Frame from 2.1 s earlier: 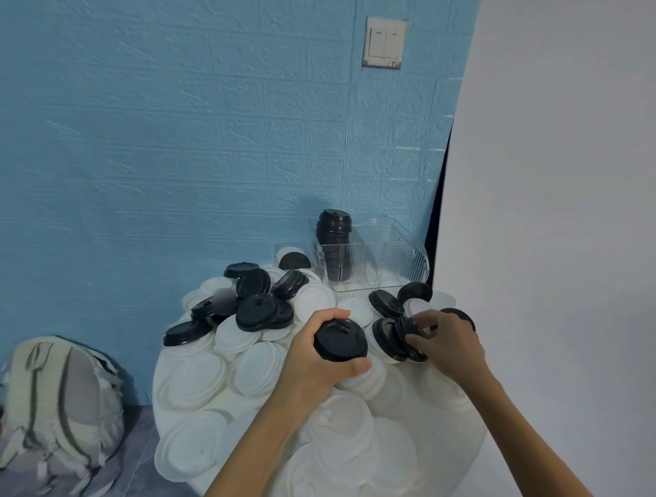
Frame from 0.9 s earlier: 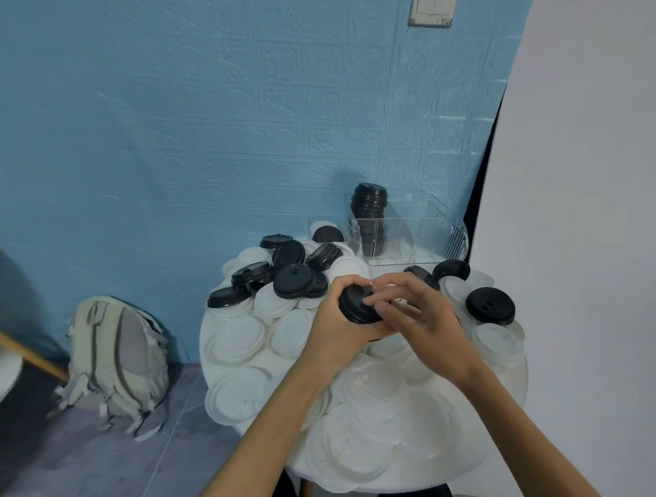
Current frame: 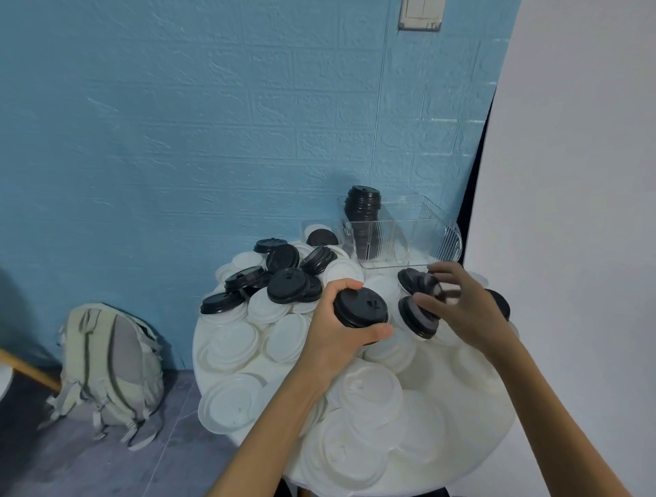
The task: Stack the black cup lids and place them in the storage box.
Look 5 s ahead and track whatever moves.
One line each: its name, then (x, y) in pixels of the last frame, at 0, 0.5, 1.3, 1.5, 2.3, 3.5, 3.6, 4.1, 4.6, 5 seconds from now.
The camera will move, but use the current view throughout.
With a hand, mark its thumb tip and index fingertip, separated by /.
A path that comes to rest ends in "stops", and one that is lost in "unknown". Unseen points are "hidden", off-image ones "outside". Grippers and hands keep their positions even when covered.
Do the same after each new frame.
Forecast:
black cup lid: (428, 288) (362, 302) hidden hidden hidden hidden hidden hidden hidden hidden
black cup lid: (417, 318) (417, 315) (416, 310) (427, 292) (354, 298) hidden hidden hidden hidden hidden
black cup lid: (410, 280) (410, 280) (410, 280) (410, 280) hidden (352, 292) (352, 291) hidden hidden hidden
black cup lid: (496, 304) (496, 304) (496, 304) (496, 304) (496, 304) (496, 304) (496, 304) (496, 304) (481, 300) (468, 286)
left hand: (391, 333)/(365, 289) (389, 337)/(365, 281) (385, 327)/(358, 286) (385, 330)/(359, 284) (383, 323)/(360, 289) (373, 321)/(348, 263) (375, 315)/(347, 260) (384, 313)/(363, 288) stops
right hand: (415, 299)/(427, 273) (345, 317)/(350, 290) (399, 325)/(424, 291) (404, 306)/(426, 279) (383, 270)/(392, 260) (335, 309)/(336, 277) (338, 300)/(336, 274) (360, 287)/(350, 273) (455, 313)/(484, 284) (451, 297)/(465, 273)

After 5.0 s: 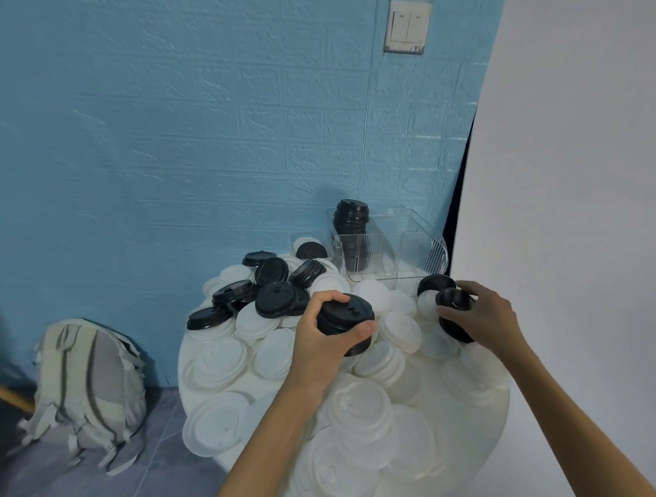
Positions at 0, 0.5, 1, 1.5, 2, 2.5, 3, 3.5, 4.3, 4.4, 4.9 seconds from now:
stack of black cup lids: (345, 322) (345, 324) (348, 322) (348, 322) (347, 321) (336, 324) (332, 318) (334, 316) (339, 315) (337, 316) (344, 319)
black cup lid: (454, 299) (350, 307) (349, 309) hidden hidden hidden hidden hidden hidden hidden hidden
black cup lid: (456, 328) (456, 328) (456, 328) (461, 323) (440, 288) (337, 298) (327, 301) hidden hidden hidden hidden
left hand: (374, 328)/(350, 302) (376, 334)/(343, 275) (379, 332)/(356, 290) (381, 330)/(351, 295) (377, 329)/(350, 291) (370, 326)/(329, 290) (361, 309)/(324, 271) (336, 294)/(332, 276) (340, 288)/(334, 269) (340, 290)/(332, 271) (348, 293)/(339, 274)
right hand: (438, 310)/(451, 286) (337, 317)/(339, 282) (345, 327)/(349, 280) (446, 323)/(467, 301) (421, 299)/(434, 275) (324, 319)/(323, 281) (335, 287)/(318, 283) (337, 292)/(326, 281) (414, 275)/(440, 284) (415, 280)/(437, 286) (407, 298)/(434, 284)

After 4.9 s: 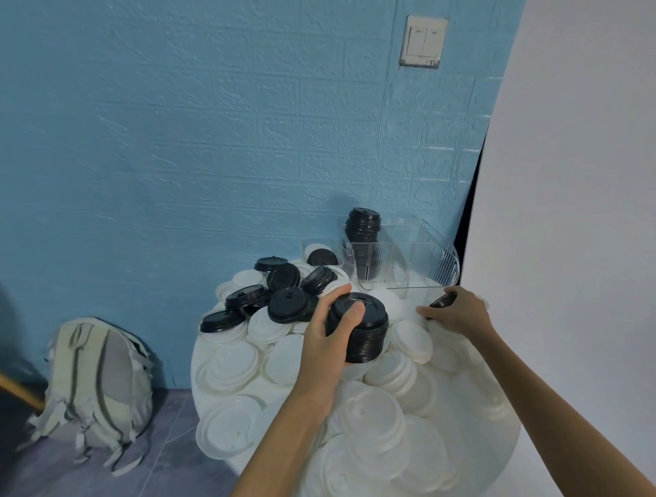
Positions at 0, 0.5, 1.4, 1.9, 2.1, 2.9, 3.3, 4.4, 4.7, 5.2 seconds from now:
stack of black cup lids: (358, 327) (355, 328) (329, 325) (317, 323) (305, 317) (285, 313) (286, 314) (287, 317) (291, 319) (308, 319)
black cup lid: (444, 300) (373, 291) (324, 301) hidden hidden hidden hidden hidden hidden hidden
black cup lid: (318, 280) (318, 280) (318, 280) (318, 280) (318, 280) (314, 275) (314, 279) (317, 250) (306, 274) (317, 286)
left hand: (362, 301)/(354, 282) (359, 292)/(341, 273) (315, 300)/(322, 284) (324, 296)/(318, 284) (321, 298)/(303, 277) (305, 297)/(283, 273) (306, 299)/(285, 275) (305, 300)/(286, 279) (306, 300)/(290, 275) (321, 305)/(304, 277)
right hand: (418, 307)/(446, 295) (368, 285)/(362, 278) (333, 301)/(314, 286) (325, 293)/(305, 288) (324, 266)/(290, 281) (303, 288)/(312, 264) (311, 288)/(311, 274) (317, 264)/(321, 239) (315, 296)/(312, 260) (328, 307)/(322, 272)

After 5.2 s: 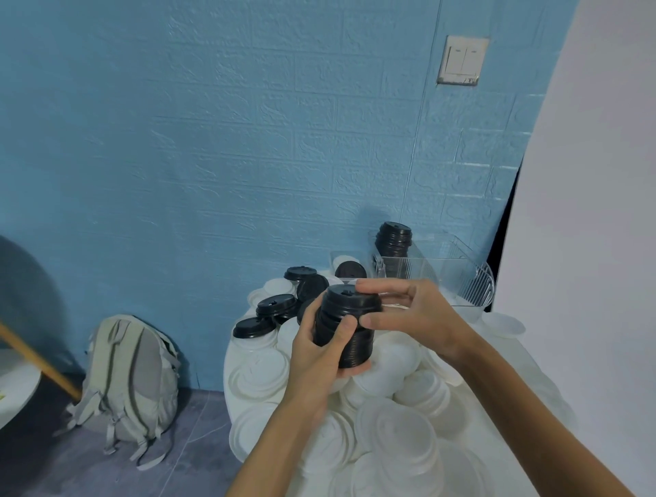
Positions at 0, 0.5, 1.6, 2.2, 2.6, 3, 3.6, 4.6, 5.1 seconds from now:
stack of black cup lids: (343, 332) (354, 328) (358, 327) (333, 319) (284, 309) (283, 321) (301, 332) (310, 325) (292, 324)
black cup lid: (313, 315) (313, 315) (313, 315) (313, 315) (313, 315) (317, 308) (316, 274) (295, 303) hidden
left hand: (358, 319)/(340, 290) (359, 308)/(346, 288) (349, 306)/(351, 289) (355, 307)/(330, 278) (302, 298)/(277, 272) (301, 312)/(278, 285) (319, 325)/(299, 296) (304, 305)/(302, 290) (277, 299)/(284, 290)
right hand: (363, 321)/(358, 286) (369, 302)/(359, 290) (378, 303)/(357, 292) (351, 287)/(330, 288) (330, 291)/(333, 279) (303, 323)/(317, 296) (323, 279)/(328, 269) (319, 301)/(302, 290) (322, 280)/(318, 285)

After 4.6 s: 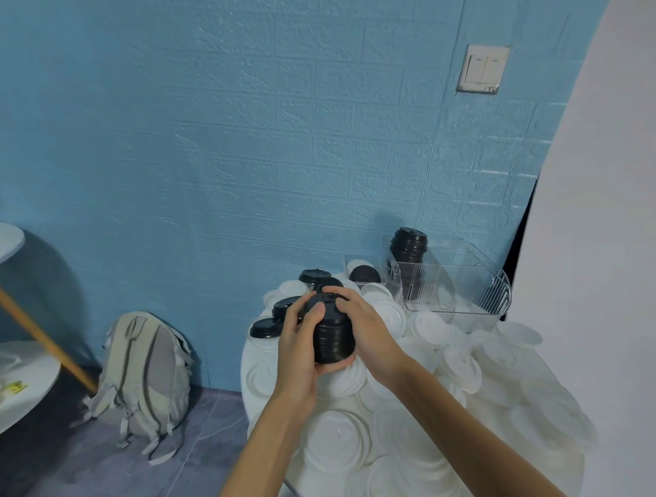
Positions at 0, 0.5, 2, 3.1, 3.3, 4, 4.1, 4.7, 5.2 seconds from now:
stack of black cup lids: (329, 328) (311, 325) (314, 327) (315, 327) (303, 327) (238, 329) (240, 329) (249, 330) (278, 333)
black cup lid: (353, 320) (353, 320) (341, 287) (312, 304) hidden hidden hidden hidden hidden
black cup lid: (286, 306) hidden hidden hidden hidden (290, 303) (287, 304) (287, 285) (293, 306)
left hand: (324, 308)/(322, 293) (299, 301)/(304, 292) (303, 302)/(305, 292) (305, 307)/(308, 293) (300, 302)/(295, 291) (230, 308)/(232, 296) (233, 309)/(234, 297) (244, 308)/(243, 295) (252, 299)/(281, 302)
right hand: (338, 304)/(321, 292) (340, 284)/(335, 288) (336, 281)/(339, 278) (329, 298)/(307, 295) (317, 297)/(295, 299) (273, 298)/(291, 282) (269, 305)/(292, 286) (274, 284)/(287, 279) (273, 321)/(274, 297)

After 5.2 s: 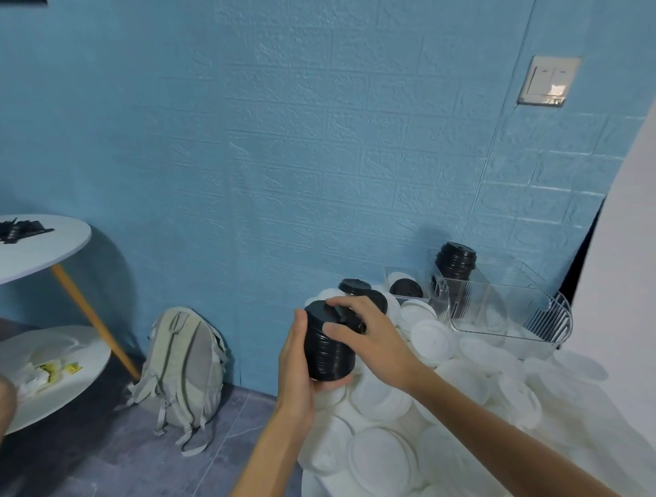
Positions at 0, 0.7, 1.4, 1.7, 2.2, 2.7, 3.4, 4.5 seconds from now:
stack of black cup lids: (329, 343) (345, 344) (305, 343) (281, 339) (281, 340) (285, 342) (314, 344) (335, 340)
black cup lid: (317, 337) (317, 337) (317, 337) (317, 337) (309, 333) (315, 321) (315, 323) (339, 325)
left hand: (307, 308)/(331, 312) (338, 317)/(335, 309) (301, 323)/(295, 314) (278, 321)/(271, 312) (279, 322)/(272, 312) (283, 325)/(276, 313) (299, 306)/(305, 308) (333, 316)/(324, 309)
right hand: (325, 330)/(325, 307) (354, 317)/(340, 304) (351, 284)/(327, 290) (327, 315)/(333, 305) (303, 338)/(318, 343) (307, 325)/(313, 306) (303, 330)/(308, 291) (345, 309)/(327, 304)

